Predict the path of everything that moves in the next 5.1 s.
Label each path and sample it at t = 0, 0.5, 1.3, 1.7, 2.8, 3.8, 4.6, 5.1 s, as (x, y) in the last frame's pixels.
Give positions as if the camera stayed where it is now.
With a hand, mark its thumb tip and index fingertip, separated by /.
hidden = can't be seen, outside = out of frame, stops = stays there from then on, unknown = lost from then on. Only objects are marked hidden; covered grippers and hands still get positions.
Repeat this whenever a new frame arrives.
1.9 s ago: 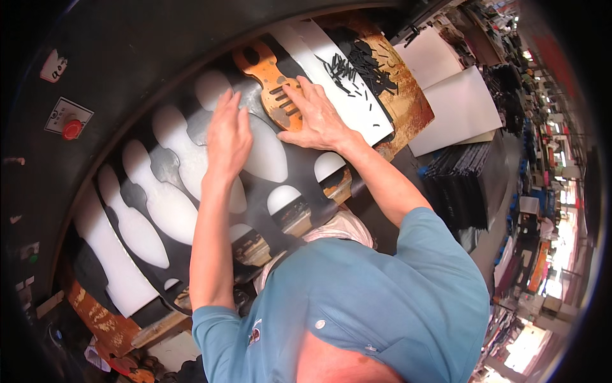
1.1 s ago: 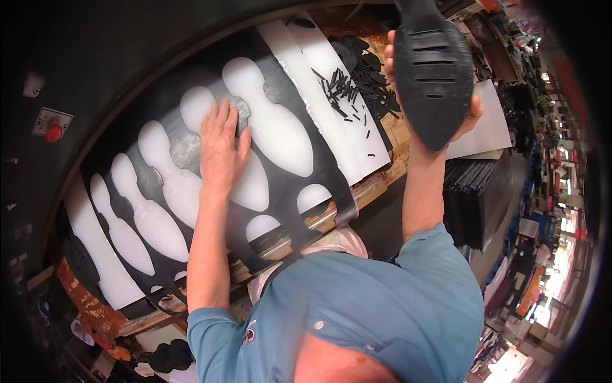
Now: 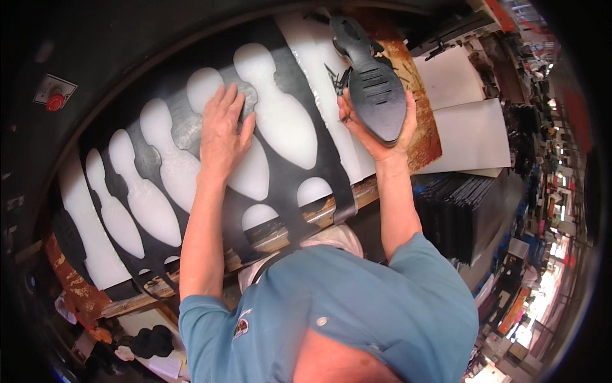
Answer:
orange sole-shaped cutting die: (371, 81) (332, 100) (341, 98) (288, 133) (280, 102) (261, 119) (174, 167) (138, 184)
large black rubber sheet with cutouts: (229, 158) (229, 158) (229, 158) (229, 158) (229, 158) (204, 187) (233, 169) (233, 169)
black slotted sole piece: (373, 86) (356, 89) (327, 94) (260, 121) (59, 257) stops
left hand: (249, 116)/(241, 94) (248, 113)/(241, 94) (253, 112)/(237, 87) (287, 187)/(277, 158) (78, 201)/(69, 198) (170, 198)/(144, 177) (142, 216)/(123, 203) (140, 217)/(123, 203)
right hand: (406, 90)/(363, 78) (328, 128)/(348, 100) (341, 127)/(349, 89) (304, 162)/(286, 122) (292, 147)/(305, 106) (285, 179)/(282, 130) (224, 216)/(195, 179) (181, 216)/(150, 189)

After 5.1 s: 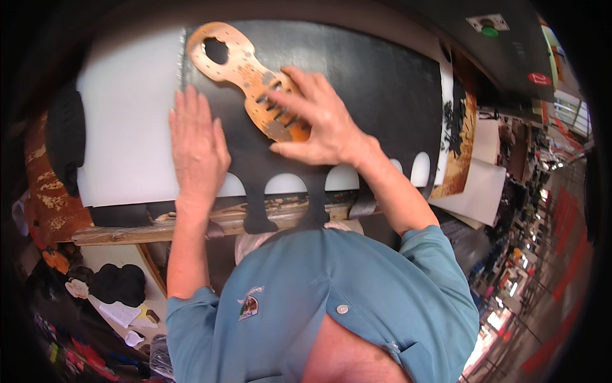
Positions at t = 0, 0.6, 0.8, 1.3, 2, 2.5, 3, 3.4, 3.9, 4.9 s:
orange sole-shaped cutting die: (253, 81) (259, 97) (268, 107) hidden hidden (274, 161) (245, 128) (283, 125) (288, 131) (316, 127)
black slotted sole piece: hidden hidden hidden hidden hidden hidden (228, 199) (266, 168) (86, 145) (129, 265)
sliding wooden press table with white cutting board: (263, 129) (284, 138) (297, 137) (304, 140) (286, 127) (258, 151) (249, 144) stops
left hand: (213, 122)/(202, 94) (271, 202)/(273, 205) (276, 195)/(276, 202) (273, 171)/(262, 183) (281, 171)/(269, 174) (272, 225)/(268, 222) (225, 171)/(212, 151) (322, 199)/(299, 150) (75, 175)/(71, 170) (195, 136)/(179, 113)
right hand: (284, 143)/(271, 95) (293, 153)/(309, 106) (290, 155)/(305, 99) (445, 151)/(442, 150) (384, 158)/(387, 158) (315, 187)/(334, 153) (282, 177)/(268, 117) (311, 178)/(302, 130) (318, 170)/(299, 123) (331, 168)/(331, 134)

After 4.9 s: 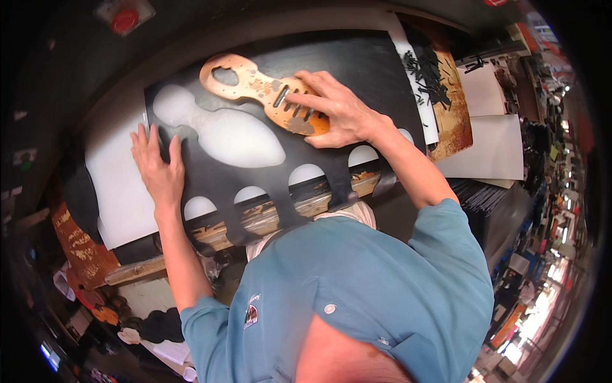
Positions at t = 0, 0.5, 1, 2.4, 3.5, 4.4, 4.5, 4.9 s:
orange sole-shaped cutting die: (269, 92) (297, 108) hidden (220, 127) (308, 105) (258, 138) (273, 134) (295, 111)
black slotted sole piece: hidden hidden hidden hidden (317, 141) (239, 167) (211, 174) (138, 183)
sliding wooden press table with white cutting board: (268, 148) (261, 139) (279, 146) (238, 166) stops
left hand: (175, 141)/(156, 126) (276, 195)/(272, 197) (264, 182)/(256, 186) (195, 144)/(178, 129) (230, 142)/(222, 127) (221, 177)/(237, 159) (198, 183)/(209, 162) (131, 191)/(124, 171)
right hand: (313, 132)/(291, 95) (330, 108)/(339, 81) (373, 129)/(375, 131) (260, 159)/(236, 122) (350, 173)/(328, 119) (288, 181)/(274, 137) (302, 171)/(287, 131) (322, 153)/(317, 117)

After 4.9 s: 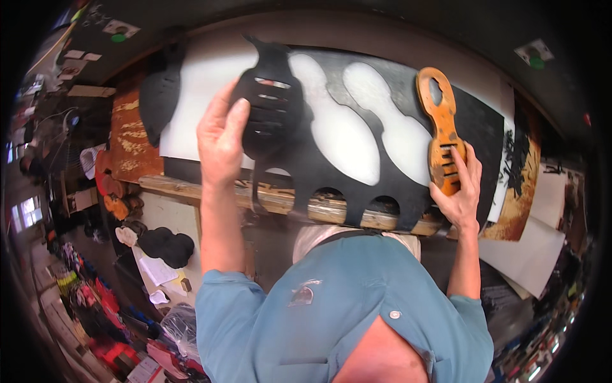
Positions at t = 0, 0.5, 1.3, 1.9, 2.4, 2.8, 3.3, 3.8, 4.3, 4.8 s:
orange sole-shaped cutting die: (443, 132) (442, 129) (435, 132) (411, 99) (399, 100) (411, 105) (418, 111) stops
large black rubber sheet with cutouts: (378, 153) (378, 153) (369, 146) (347, 150) stops
black slotted sole piece: (270, 101) (153, 94) (159, 93) stops
sliding wooden press table with white cutting board: (330, 139) (330, 139) (330, 139) (330, 139) (330, 139) (356, 156) (357, 159) (362, 153) (357, 143) (345, 138)
left hand: (240, 105)/(240, 80) (185, 70)/(174, 58) (289, 70)/(280, 49) (261, 68)/(250, 42) (255, 67)/(249, 47) (332, 199)/(338, 196) (343, 198)/(340, 198) (345, 192)/(335, 195) (347, 190)/(338, 191) (335, 153)/(334, 144)
right hand: (437, 183)/(453, 149) (433, 178)/(454, 141) (429, 184)/(447, 148) (428, 158)/(436, 112) (421, 155)/(430, 110) (428, 158)/(454, 121) (508, 168)/(512, 167) (451, 199)/(456, 198) (451, 198)/(456, 195) (439, 171)/(464, 149)

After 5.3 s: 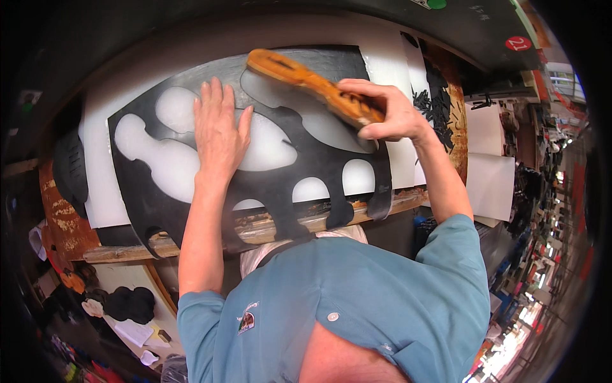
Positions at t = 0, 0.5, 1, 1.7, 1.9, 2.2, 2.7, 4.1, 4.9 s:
orange sole-shaped cutting die: (316, 88) (373, 105) (369, 106) (356, 101) (354, 102) (343, 97) (434, 109) (368, 93) (408, 141)
large black rubber sheet with cutouts: (258, 153) (258, 153) (258, 153) (258, 153) (258, 153) (263, 153) (277, 154) (302, 160) (302, 160)
black slotted sole piece: hidden (358, 111) (208, 121) (70, 158) (71, 164) stops
left hand: (246, 111)/(227, 89) (370, 181)/(356, 143) (201, 155)/(207, 146) (72, 157)/(59, 159) (128, 115)/(111, 107) (192, 108)/(170, 87) (179, 130)/(161, 108) (185, 125)/(175, 105) (388, 116)/(387, 99)
right hand: (362, 136)/(342, 88) (389, 158)/(376, 108) (369, 154)/(379, 109) (356, 154)/(366, 112) (357, 151)/(366, 110) (354, 153)/(362, 109) (474, 140)/(442, 99) (366, 143)/(386, 103) (452, 193)/(409, 137)

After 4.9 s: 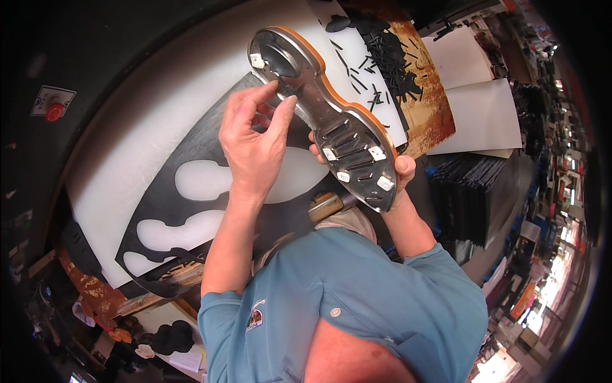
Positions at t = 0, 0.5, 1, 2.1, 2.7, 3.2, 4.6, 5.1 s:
orange sole-shaped cutting die: (327, 115) (320, 117) (332, 121) (323, 79) stops
large black rubber sheet with cutouts: (215, 191) (215, 191) (215, 191) (242, 167) (335, 203) (387, 213) (380, 213) (434, 230)
left hand: (287, 101)/(277, 84) (296, 95)/(296, 100) (289, 21)/(296, 12) (188, 196)/(183, 191) (263, 221)/(265, 203) (335, 234)/(327, 229) (329, 200)/(321, 197) (428, 191)/(421, 188)
right hand: (402, 159)/(333, 109) (371, 177)/(326, 126) (382, 153)/(333, 115) (274, 159)/(263, 83) (408, 211)/(410, 201) (435, 224)/(441, 219) (425, 238)/(424, 239) (455, 259)/(456, 259)

